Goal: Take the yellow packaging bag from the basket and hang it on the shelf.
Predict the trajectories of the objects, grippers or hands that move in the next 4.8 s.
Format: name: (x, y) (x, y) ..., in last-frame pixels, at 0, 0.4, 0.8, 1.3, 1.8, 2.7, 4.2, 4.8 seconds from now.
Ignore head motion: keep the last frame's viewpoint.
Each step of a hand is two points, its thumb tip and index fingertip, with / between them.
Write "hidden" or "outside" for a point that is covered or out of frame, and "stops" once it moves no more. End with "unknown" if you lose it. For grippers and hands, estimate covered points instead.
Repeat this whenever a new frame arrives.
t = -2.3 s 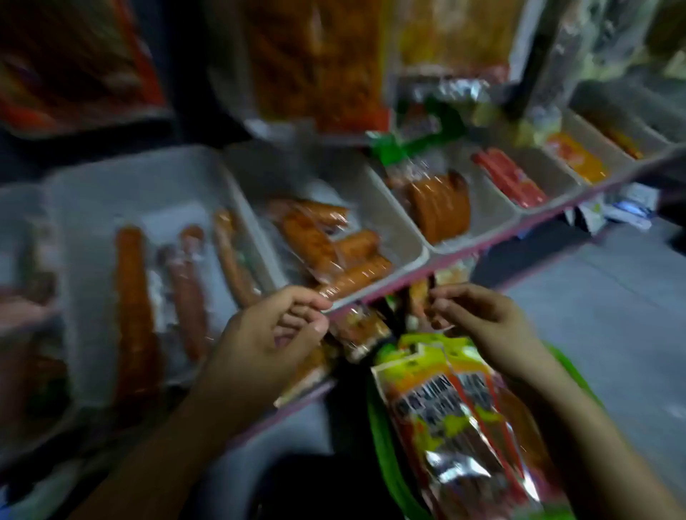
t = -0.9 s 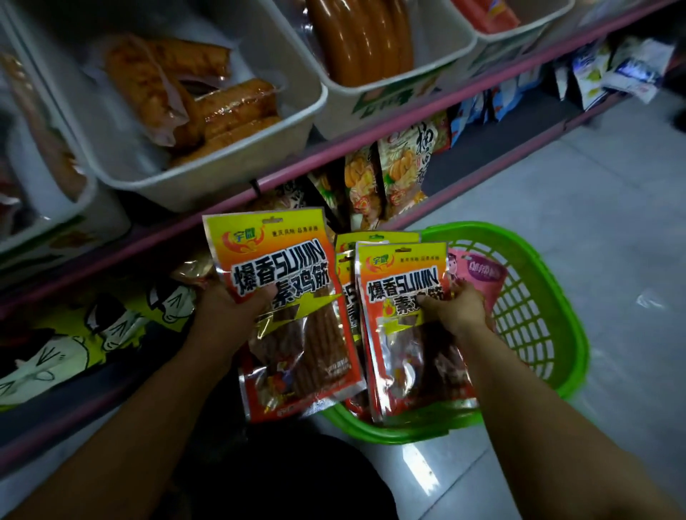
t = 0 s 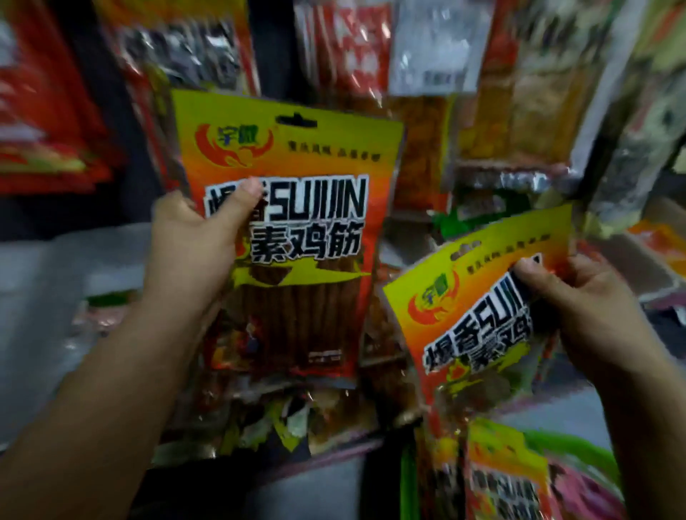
yellow snack bag: (287, 247) (87, 44) outside (43, 3) (98, 52) (171, 66) hidden hidden
yellow snack bag: (488, 327) (243, 197) (163, 148) (189, 156) (216, 160) (238, 130) (141, 101) (169, 114)
left hand: (257, 176)/(259, 177) (110, 24)/(143, 15) outside outside outside outside outside (80, 0)/outside
right hand: (521, 266)/(505, 274) (285, 107)/(286, 110) (218, 60)/(220, 59) (228, 52)/(229, 62) (239, 59)/(235, 72) (244, 40)/(251, 61) outside (217, 11)/(234, 62)

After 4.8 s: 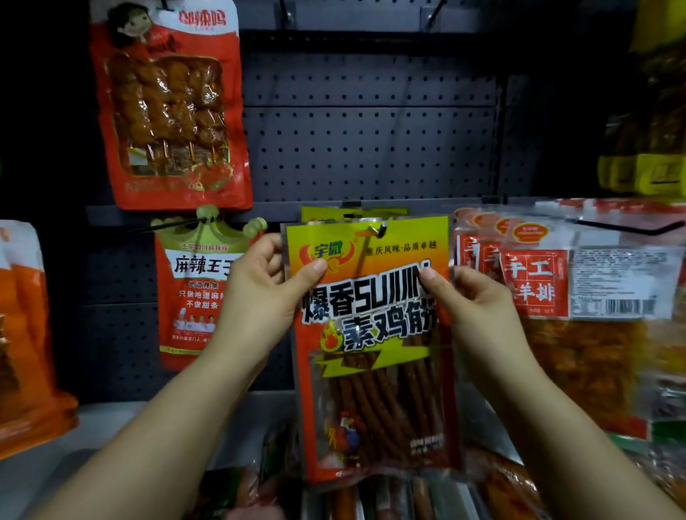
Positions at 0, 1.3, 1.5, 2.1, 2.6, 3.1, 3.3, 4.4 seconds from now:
yellow snack bag: (375, 348) (347, 286) (351, 286) (351, 285) (389, 353) stops
left hand: (322, 262)/(313, 239) (322, 291)/(299, 268) (318, 313)/(305, 295) (318, 347)/(300, 330) outside outside outside outside
right hand: (423, 265)/(422, 294) (382, 295)/(403, 289) (382, 318)/(391, 309) (383, 353)/(400, 347) outside outside outside outside

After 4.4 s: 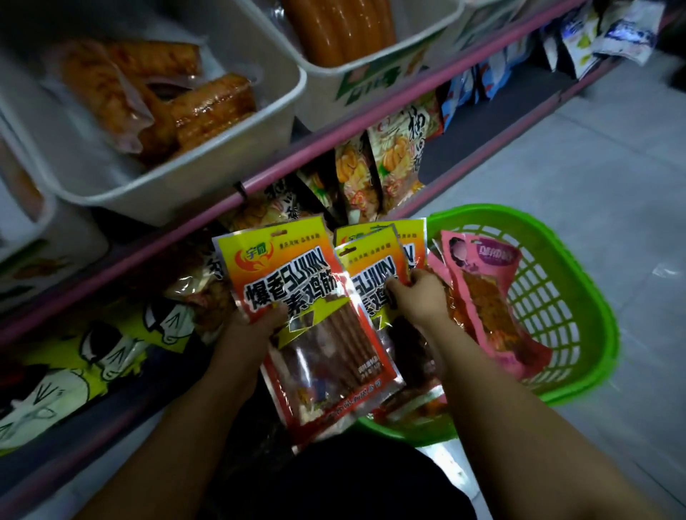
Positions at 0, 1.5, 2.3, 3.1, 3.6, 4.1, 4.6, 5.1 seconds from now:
yellow snack bag: (388, 316) hidden hidden hidden outside hidden hidden hidden

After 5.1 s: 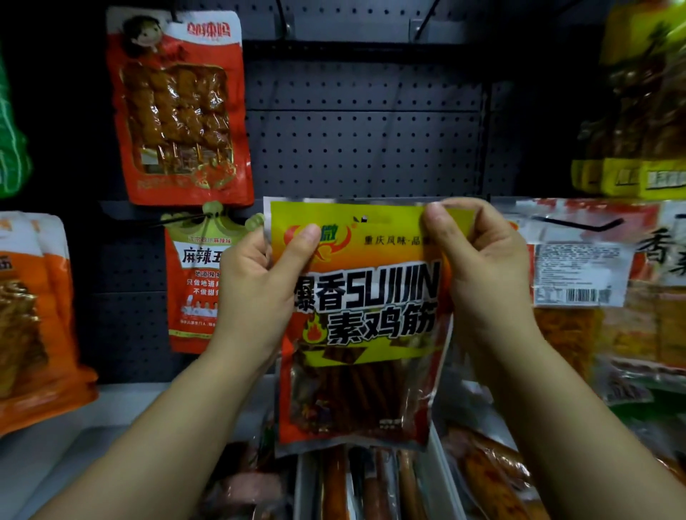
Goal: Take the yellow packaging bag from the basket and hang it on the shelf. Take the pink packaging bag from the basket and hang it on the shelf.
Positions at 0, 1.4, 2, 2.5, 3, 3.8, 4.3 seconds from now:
yellow snack bag: (362, 327) (350, 290) (346, 282) (344, 282) (347, 226) stops
left hand: (314, 229)/(327, 231) (312, 242)/(306, 242) (304, 325)/(304, 326) (304, 355)/(301, 358) outside outside outside
right hand: (428, 207)/(430, 215) (385, 236)/(392, 253) (385, 341)/(384, 349) (387, 360)/(397, 368) outside outside outside

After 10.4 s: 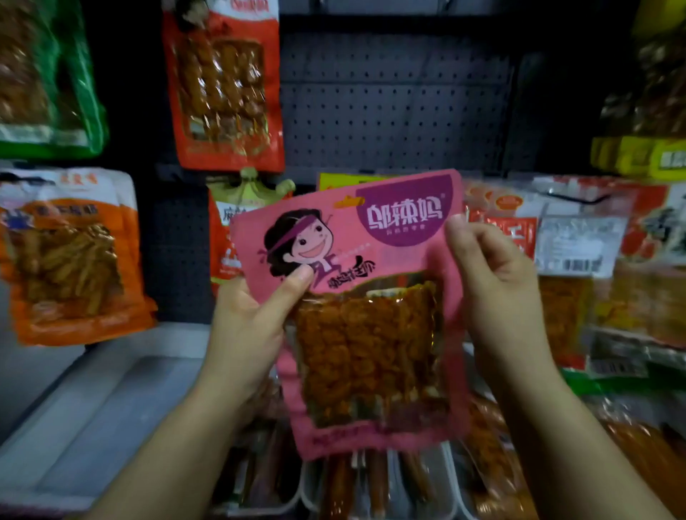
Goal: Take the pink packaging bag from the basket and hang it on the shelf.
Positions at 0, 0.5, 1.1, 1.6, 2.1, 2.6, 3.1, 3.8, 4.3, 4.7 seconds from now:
pink snack bag: (359, 316) (317, 21) outside outside outside (313, 66) (314, 65) hidden hidden hidden
left hand: (314, 267)/(318, 263) outside outside outside outside (287, 20)/(277, 28) (273, 24)/(254, 19) outside outside outside
right hand: (454, 216)/(426, 246) outside outside outside outside (352, 33)/(358, 49) (359, 54)/(373, 75) outside outside outside

